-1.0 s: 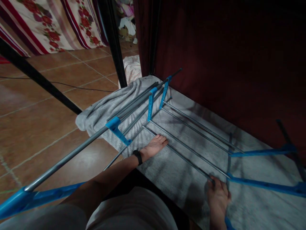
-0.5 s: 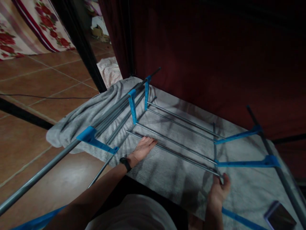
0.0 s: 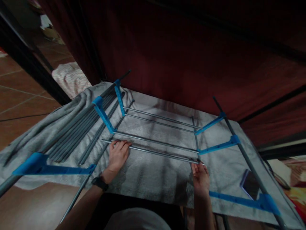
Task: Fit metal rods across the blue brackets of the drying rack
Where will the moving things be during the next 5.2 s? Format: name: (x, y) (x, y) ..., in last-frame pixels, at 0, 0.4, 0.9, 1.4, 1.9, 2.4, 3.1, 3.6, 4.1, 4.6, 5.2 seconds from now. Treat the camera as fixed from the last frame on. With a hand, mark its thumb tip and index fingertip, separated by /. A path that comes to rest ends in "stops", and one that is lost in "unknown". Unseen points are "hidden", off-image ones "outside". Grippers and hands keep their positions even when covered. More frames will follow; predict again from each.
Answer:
silver metal rod: (153, 152) (142, 148) (144, 149) (142, 149) (148, 151) (139, 148) (143, 139) (142, 136) (146, 128) (151, 123) (150, 120)
left hand: (127, 148)/(132, 145) (116, 142)/(109, 138) (112, 138)/(103, 139) (124, 137)/(120, 142) (138, 146)/(135, 147) (136, 145)/(132, 149) (143, 138)/(139, 141) (144, 134)/(142, 134) (149, 127)/(146, 127) (152, 121)/(150, 121) (154, 117)/(151, 118)
right hand: (200, 164)/(202, 167) (197, 161)/(198, 164) (196, 162)/(199, 162) (198, 162)/(198, 161) (198, 163)/(197, 163) (194, 151)/(193, 152) (194, 138)/(195, 140) (192, 138)/(193, 139) (200, 126)/(200, 127) (201, 121)/(202, 122) (202, 122)/(202, 122)

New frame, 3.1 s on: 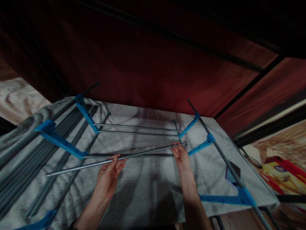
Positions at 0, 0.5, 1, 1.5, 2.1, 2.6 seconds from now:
silver metal rod: (122, 158) (121, 154) (124, 145) (129, 137) (129, 134) (126, 125)
left hand: (120, 157)/(116, 162) (122, 152)/(120, 152) (126, 143)/(123, 144) (130, 136)/(127, 136) (131, 131)/(128, 132) (132, 121)/(129, 124)
right hand: (178, 143)/(179, 145) (176, 144)/(177, 144) (181, 130)/(181, 131) (182, 125)/(182, 126) stops

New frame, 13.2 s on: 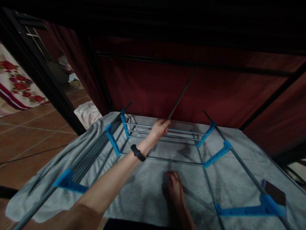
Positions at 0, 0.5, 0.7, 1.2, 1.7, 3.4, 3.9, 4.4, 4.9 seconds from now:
silver metal rod: (167, 121) (158, 156) (164, 162) (153, 174) (155, 170) (154, 171) (144, 168) stops
left hand: (171, 119)/(169, 126) (150, 163)/(148, 166) (149, 168)/(147, 170) (143, 175)/(145, 176) (135, 167)/(137, 166) (129, 165)/(127, 166) (133, 165)/(131, 167) (140, 165)/(135, 170) (141, 166)/(139, 169)
right hand: (171, 181)/(165, 176) (173, 173)/(172, 172) (181, 170)/(180, 168) (201, 170)/(201, 168) (207, 177)/(208, 178) (205, 179)/(205, 180) (197, 175)/(199, 174) stops

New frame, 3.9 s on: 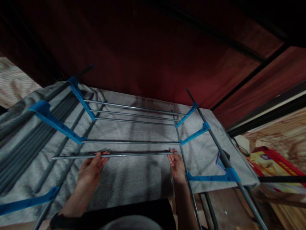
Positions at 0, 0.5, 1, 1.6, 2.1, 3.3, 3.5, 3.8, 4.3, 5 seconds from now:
silver metal rod: (117, 155) (119, 155) (119, 156) (128, 154) (137, 155) (149, 157) (149, 157) (152, 157) (157, 156) (153, 158)
left hand: (102, 154)/(99, 157) (112, 153)/(106, 159) (114, 153)/(111, 157) (100, 152)/(95, 154) (83, 152)/(82, 154) (83, 155)/(86, 157) (83, 154)/(85, 158) (82, 156)/(84, 158) (86, 157)/(85, 156) (85, 156)/(87, 151)

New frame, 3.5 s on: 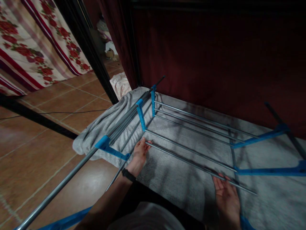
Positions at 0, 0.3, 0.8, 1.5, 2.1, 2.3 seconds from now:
silver metal rod: (194, 165) (197, 166) (204, 168) (198, 168) (188, 165) (184, 162)
left hand: (145, 137)/(146, 141) (144, 139)/(145, 141) (145, 141)/(146, 140) (146, 139)/(147, 137) (156, 142)/(157, 141) (160, 144)/(161, 144)
right hand: (225, 182)/(227, 181) (229, 178)/(229, 180) (237, 179)/(234, 182) (230, 179)/(226, 182) (222, 182)/(220, 183) (221, 180)/(218, 181)

